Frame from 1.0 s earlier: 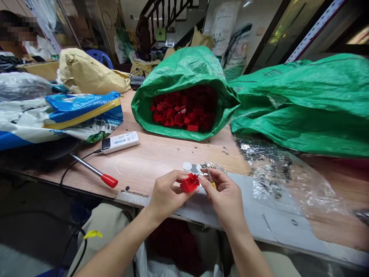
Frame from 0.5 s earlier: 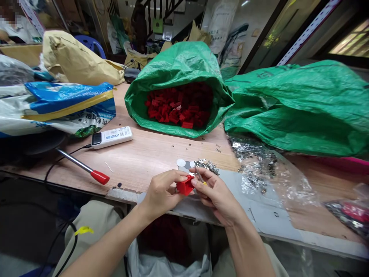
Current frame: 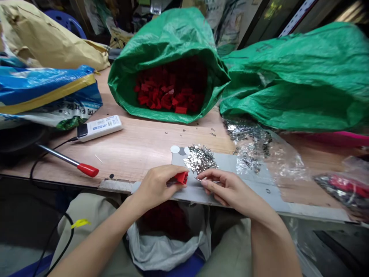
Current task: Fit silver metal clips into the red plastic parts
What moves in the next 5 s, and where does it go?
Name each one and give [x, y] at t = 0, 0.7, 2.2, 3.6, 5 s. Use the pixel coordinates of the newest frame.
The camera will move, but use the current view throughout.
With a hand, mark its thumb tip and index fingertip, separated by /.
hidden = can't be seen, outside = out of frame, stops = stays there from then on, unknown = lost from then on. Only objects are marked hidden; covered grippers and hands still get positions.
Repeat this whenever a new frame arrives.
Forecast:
small yellow-handled screwdriver: [201, 180] [194, 182] stops
right hand: [200, 179]/[196, 180] [196, 180]/[193, 187] [196, 181]/[189, 182] [194, 182]/[191, 188] [193, 181]/[191, 184]

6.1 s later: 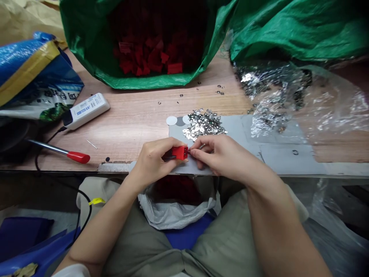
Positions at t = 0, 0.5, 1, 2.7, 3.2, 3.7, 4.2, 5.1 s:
red plastic part: [180, 153] [154, 136] [159, 138] hidden hidden hidden hidden hidden
red plastic part: [175, 68] [175, 68] [175, 68] [151, 111] [163, 128] [174, 138] [170, 135] [167, 135]
small yellow-handled screwdriver: [193, 152] [177, 151] [174, 147] hidden [246, 95] [227, 105] [235, 95] [188, 122]
left hand: [183, 158]/[185, 151] [150, 123]/[159, 137] [154, 123]/[162, 141] [158, 125]/[150, 102] [165, 136]/[163, 129] [171, 143]/[172, 135] [173, 141]/[169, 133] [165, 140]/[169, 132]
right hand: [191, 152]/[191, 156] [177, 152]/[170, 136] [175, 148]/[162, 138] unknown

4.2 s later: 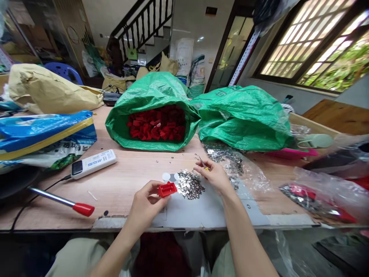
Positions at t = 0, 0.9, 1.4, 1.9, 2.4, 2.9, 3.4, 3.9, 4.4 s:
red plastic part: [167, 189] [164, 190] [164, 190] [164, 188] [165, 190] [162, 190] [164, 189] [170, 206] [165, 203]
small yellow-handled screwdriver: [205, 165] [180, 180] [178, 179] [178, 181] [181, 182] [175, 184] [188, 182] [192, 167] [192, 165]
left hand: [170, 195]/[166, 188] [164, 194]/[167, 188] [165, 194]/[166, 186] [164, 193]/[165, 185] [165, 194]/[167, 187] [156, 195]/[159, 186] [165, 197]/[164, 188] [174, 210]/[175, 205] [172, 207]/[172, 200]
right hand: [194, 167]/[195, 166] [169, 180]/[169, 178] [167, 182]/[168, 177] [170, 181]/[172, 186] [171, 182]/[178, 191] [166, 188]/[167, 193] [179, 180]/[176, 179] [189, 169]/[188, 170] [189, 170]/[189, 171]

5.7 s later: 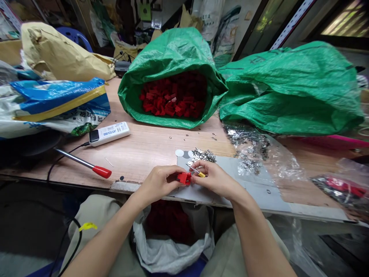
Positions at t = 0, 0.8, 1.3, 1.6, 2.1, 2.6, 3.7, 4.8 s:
small yellow-handled screwdriver: [198, 172] [200, 174] [199, 174] [203, 180] [198, 182] [197, 181] stops
right hand: [191, 178]/[191, 171] [189, 176]/[190, 172] [191, 175]/[190, 172] [201, 179]/[199, 180] [198, 182]/[197, 184] [197, 182]/[199, 187] stops

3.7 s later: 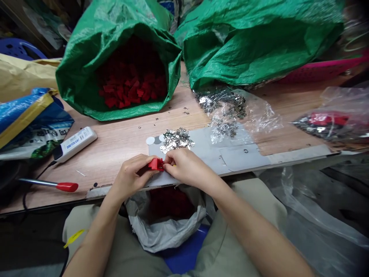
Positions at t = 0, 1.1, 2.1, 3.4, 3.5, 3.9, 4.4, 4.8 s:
red plastic part: [156, 165] [156, 165] [131, 158] hidden hidden hidden hidden hidden
red plastic part: hidden hidden hidden hidden hidden [138, 113] [131, 147] [126, 145]
small yellow-handled screwdriver: [165, 162] [165, 163] [149, 159] [155, 96] [153, 100] [146, 115] [189, 109] [186, 108]
left hand: [157, 169]/[161, 161] [155, 168]/[161, 161] [126, 155]/[133, 164] [169, 212]/[180, 199] [160, 210]/[174, 191] [119, 139]/[132, 135] [136, 149]/[133, 142] [133, 149]/[125, 143]
right hand: [168, 164]/[168, 168] [168, 165]/[168, 170] [148, 159]/[138, 146] [154, 99]/[153, 100] [153, 93]/[154, 93] [143, 117]/[146, 116] [187, 110]/[187, 112] [183, 110]/[183, 112]

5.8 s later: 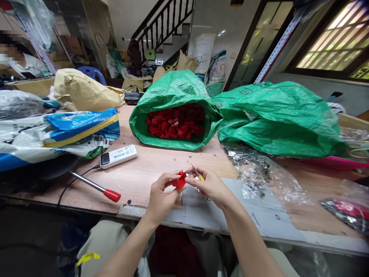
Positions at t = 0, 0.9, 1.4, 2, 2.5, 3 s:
small yellow-handled screwdriver: [199, 175] [194, 178] [214, 178] [207, 174] stops
left hand: [184, 187]/[182, 179] [186, 191]/[184, 183] [189, 193]/[180, 184] [190, 191]/[186, 181] [185, 185]/[182, 178] [185, 185]/[181, 177]
right hand: [184, 177]/[185, 174] [187, 177]/[186, 185] [202, 174]/[201, 182] [202, 173]/[199, 176] [202, 176]/[200, 178] [202, 176]/[201, 179]

